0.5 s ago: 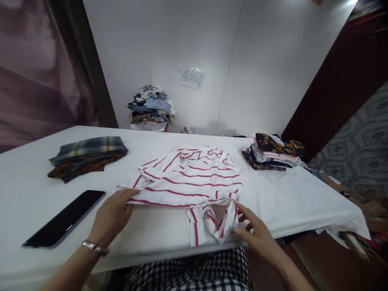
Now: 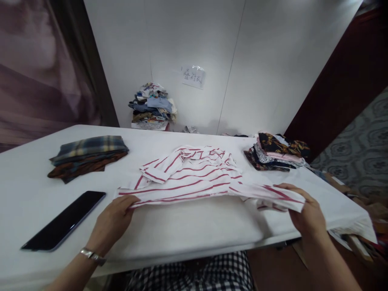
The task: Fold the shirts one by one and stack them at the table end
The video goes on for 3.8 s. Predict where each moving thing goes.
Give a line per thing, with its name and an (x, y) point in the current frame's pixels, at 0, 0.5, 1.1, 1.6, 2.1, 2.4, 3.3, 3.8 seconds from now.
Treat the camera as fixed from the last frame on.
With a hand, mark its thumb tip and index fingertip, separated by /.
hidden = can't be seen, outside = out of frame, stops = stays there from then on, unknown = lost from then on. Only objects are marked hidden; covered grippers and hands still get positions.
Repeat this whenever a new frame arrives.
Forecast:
white shirt with red stripes: (194, 181) (193, 190) (189, 176) (191, 177) (199, 187) (202, 185) (195, 179) (192, 181)
left hand: (131, 207)/(139, 201) (116, 215)/(119, 217) (146, 169)/(141, 173) (128, 186)/(122, 188) (147, 186)/(145, 190) (164, 181)/(161, 182) (150, 140)/(150, 136) (154, 193)/(151, 187)
right hand: (282, 196)/(283, 193) (293, 203)/(289, 198) (239, 156)/(239, 155) (252, 175)/(250, 170) (256, 181)/(253, 177) (220, 198)/(213, 190) (217, 202)/(210, 193) (222, 193)/(217, 186)

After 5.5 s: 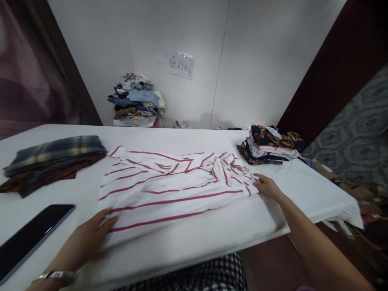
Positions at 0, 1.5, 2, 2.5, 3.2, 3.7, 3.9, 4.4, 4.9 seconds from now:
white shirt with red stripes: (173, 188) (170, 194) (167, 198) (174, 189) (180, 185) (176, 190) (178, 192) stops
right hand: (254, 180)/(254, 174) (230, 199)/(221, 191) (243, 189)/(237, 182) (245, 194)/(239, 192) (256, 192)/(249, 187) (206, 175)/(200, 172) (170, 173)/(167, 171) (204, 137)/(205, 136) (195, 143)/(194, 145)

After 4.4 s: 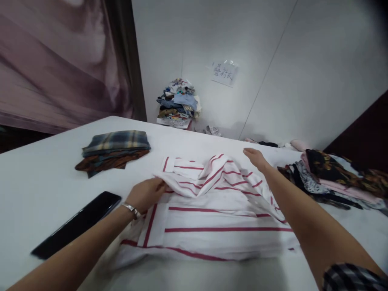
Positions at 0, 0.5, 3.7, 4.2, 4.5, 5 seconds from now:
white shirt with red stripes: (212, 209) (209, 208) (205, 201) (209, 214) (212, 213) (208, 211)
left hand: (166, 186)/(163, 189) (187, 191)/(185, 180) (172, 155)/(170, 156) (153, 198)/(155, 197) (165, 205)/(168, 198) (177, 220)/(178, 205)
right hand: (244, 151)/(243, 150) (232, 156)/(230, 157) (245, 143)/(244, 143) (285, 216)/(283, 212) (275, 203)/(275, 192) (273, 189)/(272, 177)

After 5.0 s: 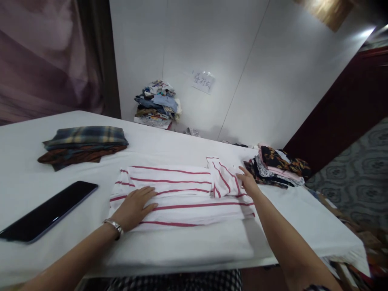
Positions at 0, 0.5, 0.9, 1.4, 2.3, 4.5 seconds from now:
left hand: (157, 204)/(158, 193) (173, 193)/(178, 182) (186, 196)/(197, 195) (197, 198)/(191, 204) (143, 180)/(134, 181) (123, 181)/(121, 185)
right hand: (236, 174)/(237, 167) (209, 215)/(195, 201) (231, 176)/(221, 171) unknown

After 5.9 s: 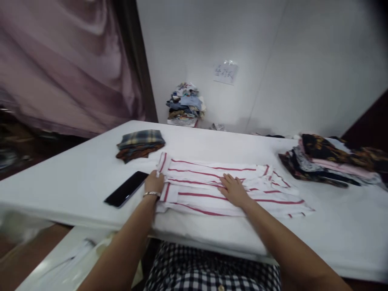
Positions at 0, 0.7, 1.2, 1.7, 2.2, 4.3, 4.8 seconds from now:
white shirt with red stripes: (218, 188) (230, 193) (247, 193) (251, 190) (250, 188) (239, 188) (240, 188)
right hand: (219, 186)/(219, 177) (223, 184)/(222, 175) (242, 171)/(243, 164) (223, 188)/(222, 178) (212, 165)/(212, 153) unknown

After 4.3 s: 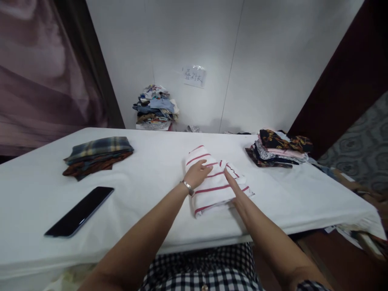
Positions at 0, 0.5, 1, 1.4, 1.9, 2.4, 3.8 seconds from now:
white shirt with red stripes: (213, 184) (215, 185) (216, 187) (214, 187) (214, 139) (201, 186) (201, 186)
left hand: (211, 168)/(206, 161) (212, 194)/(211, 183) (208, 162)/(206, 157) (218, 167)/(214, 157) (195, 132)/(190, 117) (178, 189)/(175, 178) (193, 207)/(197, 187)

